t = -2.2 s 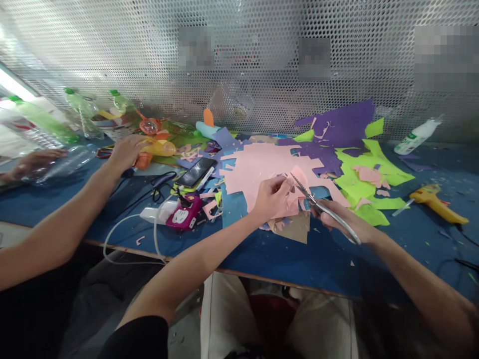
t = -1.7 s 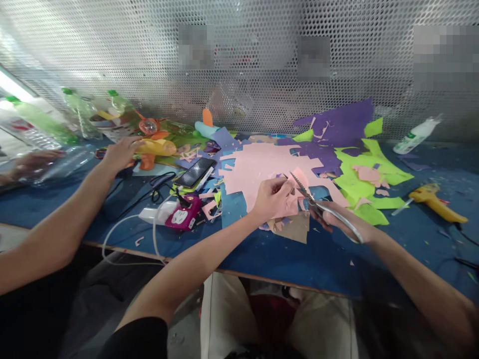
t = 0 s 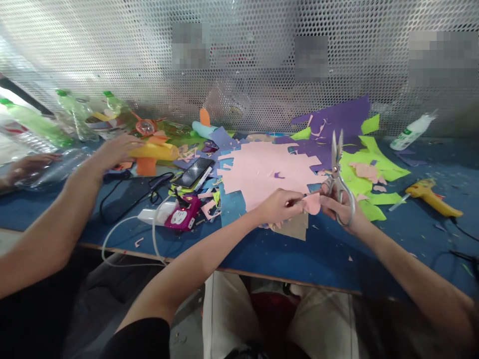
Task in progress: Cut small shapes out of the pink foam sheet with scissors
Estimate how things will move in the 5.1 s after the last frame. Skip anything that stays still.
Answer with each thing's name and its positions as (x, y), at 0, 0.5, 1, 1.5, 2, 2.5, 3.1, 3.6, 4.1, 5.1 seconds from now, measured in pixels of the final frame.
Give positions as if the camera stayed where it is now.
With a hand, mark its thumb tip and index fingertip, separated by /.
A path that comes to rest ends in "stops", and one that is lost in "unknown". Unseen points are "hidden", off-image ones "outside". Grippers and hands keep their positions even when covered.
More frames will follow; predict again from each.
silver metal scissors: (338, 176) (353, 172) (346, 174) (360, 172) (353, 172) (355, 169) (344, 184) (327, 192) (319, 194) (319, 196)
small pink foam heart cutout: (312, 203) (316, 196) (315, 196) (322, 187) (315, 192) (313, 193) (309, 194) (290, 176) (286, 173) (297, 183)
left hand: (305, 205)/(297, 215) (312, 200)/(307, 201) (311, 197)/(307, 202) (301, 190)/(293, 186) (319, 202)/(313, 209) (308, 194)/(306, 196) (309, 194)/(308, 193) (295, 176)/(294, 182) (288, 171)/(289, 178) (301, 182)/(298, 187)
right hand: (318, 198)/(325, 195) (321, 191)/(333, 188) (318, 192)/(330, 190) (329, 183)/(340, 185) (321, 189)/(333, 190) (321, 191)/(333, 188) (318, 195)/(330, 193) (318, 205)/(321, 203) (316, 207)/(321, 208) (322, 211)/(318, 212)

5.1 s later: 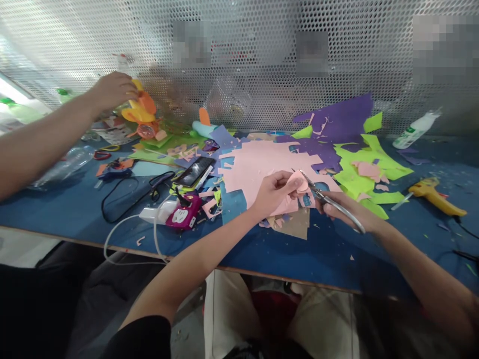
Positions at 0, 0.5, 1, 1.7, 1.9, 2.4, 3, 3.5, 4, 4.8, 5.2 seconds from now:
silver metal scissors: (320, 195) (320, 197) (319, 195) (348, 173) (354, 174) (344, 178) (342, 179) (337, 180) (338, 181) (331, 182) (324, 189)
small pink foam heart cutout: (299, 182) (301, 186) (301, 185) (300, 183) (305, 191) (308, 196) (308, 201) (309, 204) (309, 207) (295, 182) (299, 187)
left hand: (302, 181)/(300, 186) (306, 185)/(302, 189) (302, 186)/(303, 188) (303, 183)/(302, 185) (308, 191)/(307, 193) (312, 199)/(306, 200) (315, 204)/(311, 210) (315, 205)/(314, 213) (314, 209)/(315, 216) (294, 177)/(295, 189) (298, 181)/(298, 195)
right hand: (323, 210)/(319, 211) (324, 211)/(319, 211) (322, 212)/(321, 211) (331, 187)/(327, 191) (322, 193)/(327, 189) (315, 200)/(324, 194) (315, 203)/(326, 197) (316, 205)/(323, 198) (317, 210)/(325, 199) (328, 192)/(322, 194) unknown

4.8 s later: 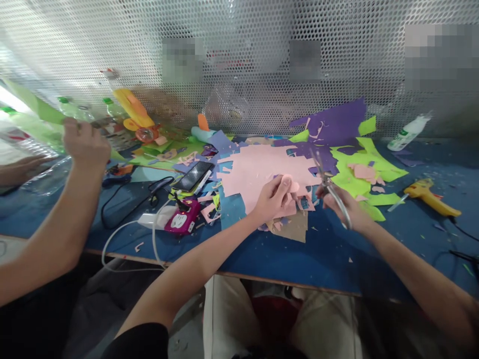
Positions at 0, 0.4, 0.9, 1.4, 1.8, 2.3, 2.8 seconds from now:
silver metal scissors: (328, 184) (321, 192) (311, 202) (313, 200) (317, 195) (314, 196) (312, 200)
small pink foam heart cutout: (292, 185) (296, 190) (300, 194) (299, 194) (298, 192) stops
left hand: (290, 180)/(292, 192) (295, 184)/(295, 198) (298, 188)/(297, 201) (298, 187)/(297, 201) (296, 186)/(298, 198) (300, 187)/(295, 198) (295, 187)/(294, 196)

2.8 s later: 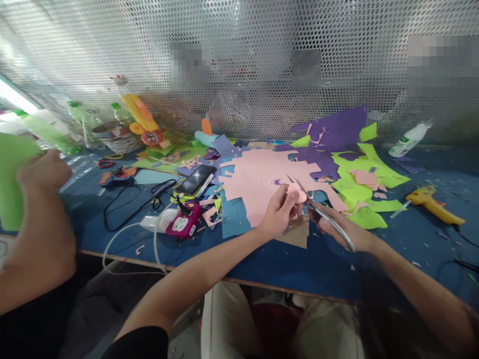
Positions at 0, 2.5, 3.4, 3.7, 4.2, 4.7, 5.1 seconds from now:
silver metal scissors: (314, 205) (318, 199) (350, 189) (348, 190) (358, 193) (346, 186) (338, 186)
small pink foam heart cutout: (299, 194) hidden (313, 200) (312, 200) (317, 203) (310, 199) (308, 198)
right hand: (315, 223)/(311, 220) (316, 212)/(312, 215) (321, 200)/(328, 199) (322, 201)/(329, 198) (325, 202)/(336, 201) (324, 197)/(331, 198) (319, 195)/(327, 195)

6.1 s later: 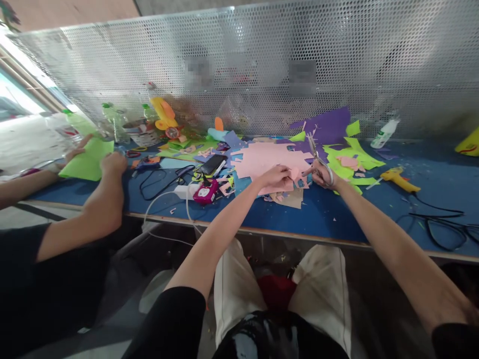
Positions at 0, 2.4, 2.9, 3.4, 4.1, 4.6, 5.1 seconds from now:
silver metal scissors: (317, 162) hidden (301, 159) (300, 160) (301, 161) (318, 170) hidden
small pink foam heart cutout: (296, 174) (291, 167) stops
left hand: (293, 173)/(292, 178) (299, 166)/(286, 173) (299, 164)/(281, 174) (297, 163)/(279, 176) (291, 178)/(285, 174) (287, 171)/(285, 164) (290, 166)/(287, 171)

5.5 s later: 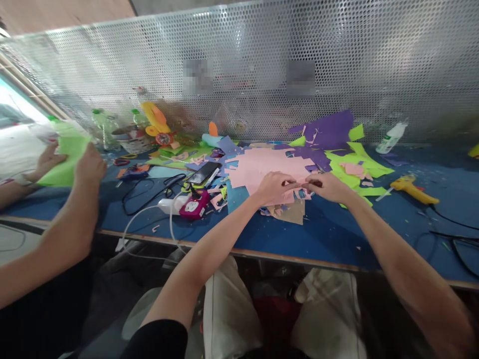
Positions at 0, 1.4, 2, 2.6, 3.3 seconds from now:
silver metal scissors: hidden (325, 180) (337, 181) (324, 181) (305, 180)
small pink foam heart cutout: (303, 183) (321, 213) stops
large pink foam sheet: (266, 172) (278, 165) (276, 135) (242, 147) (258, 158)
left hand: (300, 184)/(295, 188) (273, 174)/(268, 178) (251, 147)/(252, 146) (259, 150)/(260, 148) (279, 166)/(275, 175)
right hand: (304, 185)/(308, 191) (330, 187)/(343, 190) (330, 181)/(340, 188) unknown

